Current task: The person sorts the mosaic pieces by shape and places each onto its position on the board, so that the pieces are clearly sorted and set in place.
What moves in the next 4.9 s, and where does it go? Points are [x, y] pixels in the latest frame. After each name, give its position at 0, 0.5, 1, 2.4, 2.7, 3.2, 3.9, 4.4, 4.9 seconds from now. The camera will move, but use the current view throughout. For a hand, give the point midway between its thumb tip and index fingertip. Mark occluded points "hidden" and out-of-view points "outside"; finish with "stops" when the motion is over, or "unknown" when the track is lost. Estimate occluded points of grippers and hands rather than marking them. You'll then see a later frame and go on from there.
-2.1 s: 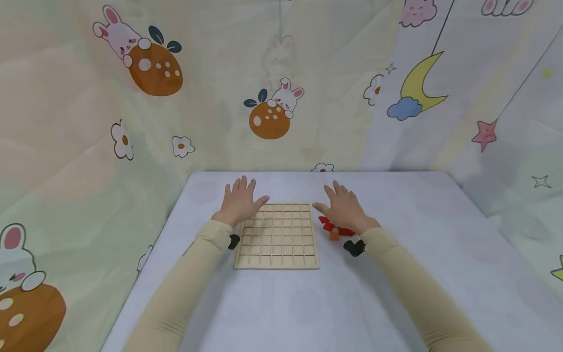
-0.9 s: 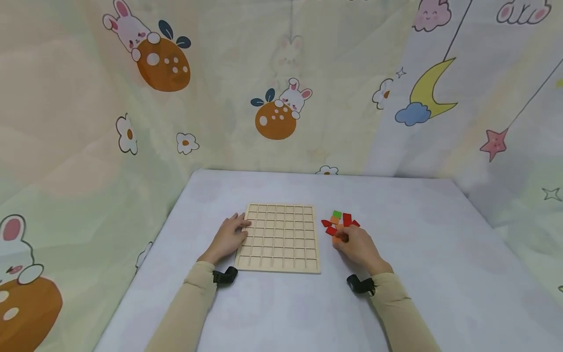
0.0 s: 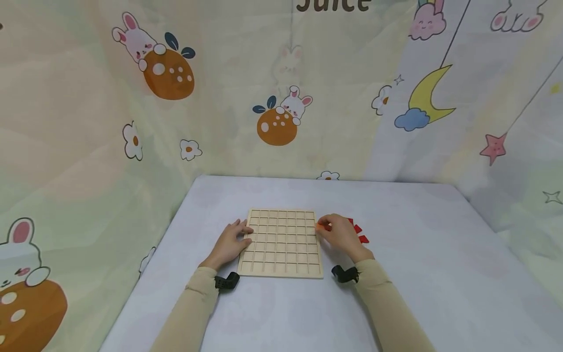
right hand: [320, 229] [315, 227] [314, 229] [316, 228] [314, 230] [329, 219] [339, 230] [334, 239] [325, 234]

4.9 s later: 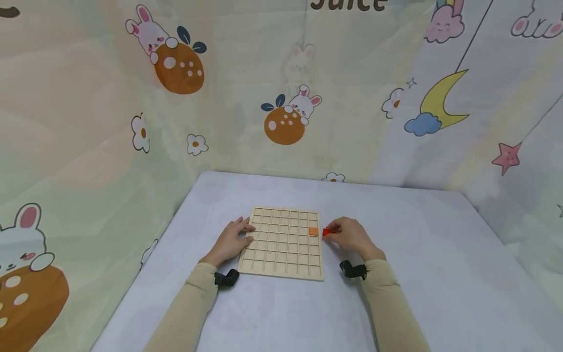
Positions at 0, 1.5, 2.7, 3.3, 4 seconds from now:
red square tile: [326, 232] [307, 226] [304, 231] stops
right hand: [329, 236] [308, 229] [305, 233] [306, 233] [319, 224]

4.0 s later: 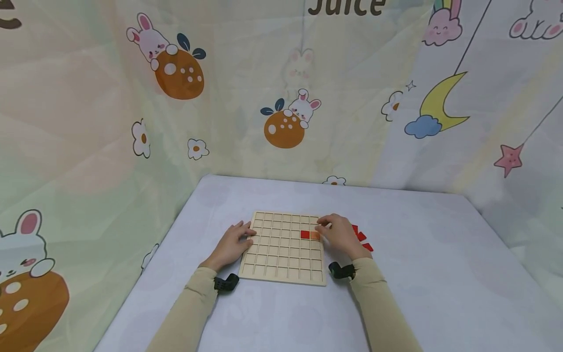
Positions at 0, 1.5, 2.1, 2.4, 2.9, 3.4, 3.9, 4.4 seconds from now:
orange square tile: hidden [339, 230] [339, 229] [331, 224] [316, 228] [309, 228] [304, 231] [297, 233]
right hand: [319, 227] [342, 232] [341, 230] [333, 225] [317, 229] [311, 230] [305, 232] [298, 235]

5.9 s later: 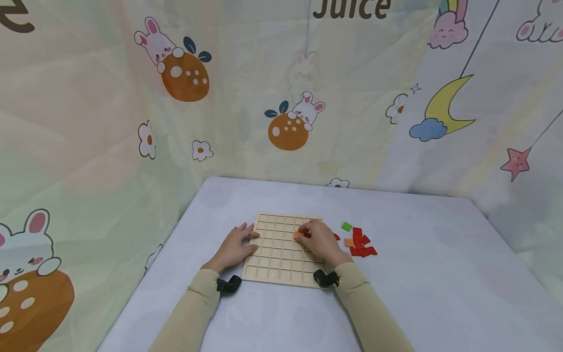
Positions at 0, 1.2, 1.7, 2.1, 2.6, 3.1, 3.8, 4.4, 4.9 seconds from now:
green square tile: [347, 226] [347, 226] [347, 226] [347, 226] [347, 226] [346, 225] [344, 227] [338, 222] [328, 221]
right hand: [299, 237] [314, 227] [330, 221] [341, 220] [351, 221] [353, 227] [350, 228] [344, 223] [333, 221]

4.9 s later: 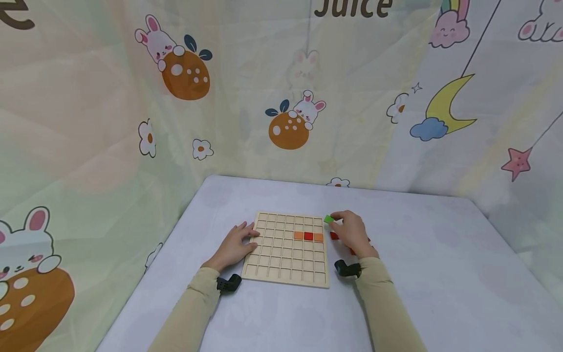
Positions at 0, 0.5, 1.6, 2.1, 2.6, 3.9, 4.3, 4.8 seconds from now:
green square tile: [328, 220] [310, 222] [294, 229] [292, 226] [291, 228] [288, 234] stops
right hand: [333, 221] [313, 224] [295, 232] [295, 227] [294, 231] [291, 236] [291, 235] [294, 233]

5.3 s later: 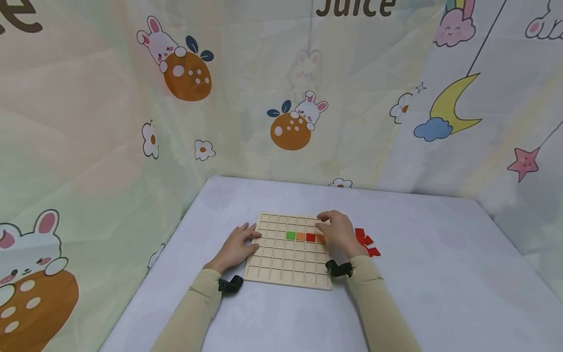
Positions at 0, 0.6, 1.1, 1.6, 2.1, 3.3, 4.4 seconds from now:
red square tile: [360, 232] [360, 232] [360, 232] [359, 231] [354, 231] [346, 226] [311, 226]
right hand: [319, 222] [350, 220] [364, 223] [366, 230] [363, 231] [351, 229] [314, 227]

